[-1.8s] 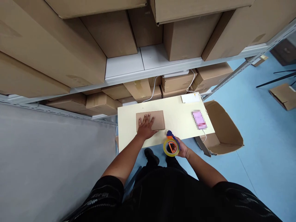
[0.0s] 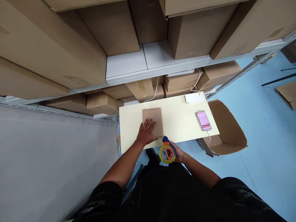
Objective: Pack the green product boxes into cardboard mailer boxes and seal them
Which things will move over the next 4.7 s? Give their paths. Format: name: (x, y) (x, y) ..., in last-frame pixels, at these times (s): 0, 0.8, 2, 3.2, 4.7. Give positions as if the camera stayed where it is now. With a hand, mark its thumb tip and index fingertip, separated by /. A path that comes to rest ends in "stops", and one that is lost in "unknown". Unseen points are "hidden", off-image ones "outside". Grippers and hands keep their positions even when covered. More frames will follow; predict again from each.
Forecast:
orange and blue tape dispenser: hidden (173, 149) hidden (186, 122) (186, 122)
left hand: (158, 137)/(155, 122) (162, 132)/(156, 117) (162, 131)/(155, 117) (145, 110)/(145, 112) (133, 117)/(139, 120)

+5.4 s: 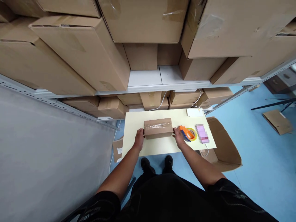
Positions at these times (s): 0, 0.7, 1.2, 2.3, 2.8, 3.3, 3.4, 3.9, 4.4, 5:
white adhesive label: hidden hidden hidden (193, 111) (193, 110) (190, 112) (188, 112) (185, 113) (181, 113) (185, 110)
left hand: (141, 128)/(144, 130) (135, 121)/(138, 123) (147, 116)/(147, 116) (186, 114)/(185, 114) (189, 114)/(188, 114) unknown
right hand: (175, 128)/(172, 130) (181, 129)/(178, 130) unknown

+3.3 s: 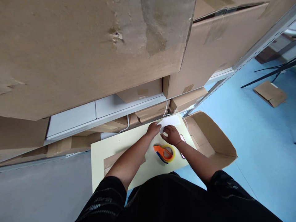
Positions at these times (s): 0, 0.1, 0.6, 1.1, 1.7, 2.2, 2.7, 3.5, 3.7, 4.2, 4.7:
white adhesive label: (163, 128) (162, 128) (159, 128) (154, 132) (151, 136) (138, 147) (117, 170) (113, 173) (108, 176) (105, 184) (106, 185)
right hand: (163, 133)/(163, 131) (164, 131)/(162, 128) (167, 126)/(162, 119) (168, 127)/(164, 120) (152, 140)/(151, 135) (144, 148)/(148, 148) (122, 172)/(128, 167) (123, 171)/(128, 168) (126, 170)/(130, 161) (103, 188)/(102, 186) (105, 188)/(104, 186)

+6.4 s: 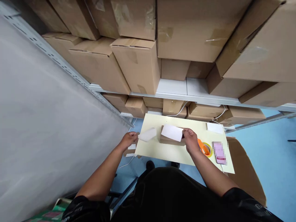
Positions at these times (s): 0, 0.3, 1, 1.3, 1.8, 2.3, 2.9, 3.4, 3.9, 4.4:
white label backing paper: (147, 134) (123, 139) (118, 136) (119, 139) hidden hidden hidden hidden hidden hidden
left hand: (137, 137)/(136, 139) (122, 139)/(121, 141) (118, 137)/(116, 138) (117, 137)/(115, 137) (164, 140)/(163, 141) (170, 137)/(170, 139) (166, 133)/(165, 135) (165, 134)/(165, 135) (163, 132)/(161, 132) (159, 136)/(161, 130)
right hand: (183, 131)/(182, 133) (179, 130)/(179, 132) (177, 130)/(176, 133) (177, 130)/(176, 133) (174, 130)/(173, 133) (180, 133)/(179, 135) (183, 135)/(185, 139) (182, 135)/(182, 137) (188, 134)/(187, 135) (190, 134)/(185, 135)

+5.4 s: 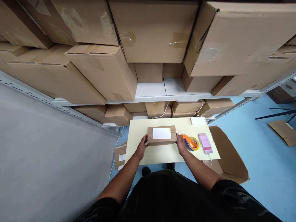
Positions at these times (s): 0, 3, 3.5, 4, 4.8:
small brown cardboard mailer box: (162, 135) outside outside outside hidden
white adhesive label: (161, 133) (271, 160) (274, 162) hidden hidden
left hand: (144, 136)/(149, 134) (256, 140)/(252, 144) (266, 140)/(261, 142) (258, 136)/(253, 141) (235, 127)/(233, 133)

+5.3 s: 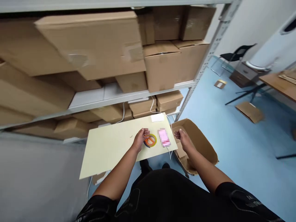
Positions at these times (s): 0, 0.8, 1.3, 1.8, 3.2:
left hand: (143, 128)/(148, 130) (64, 206)/(81, 194) outside outside outside
right hand: (179, 129)/(176, 132) (114, 160)/(117, 162) (61, 198)/(72, 195) outside outside

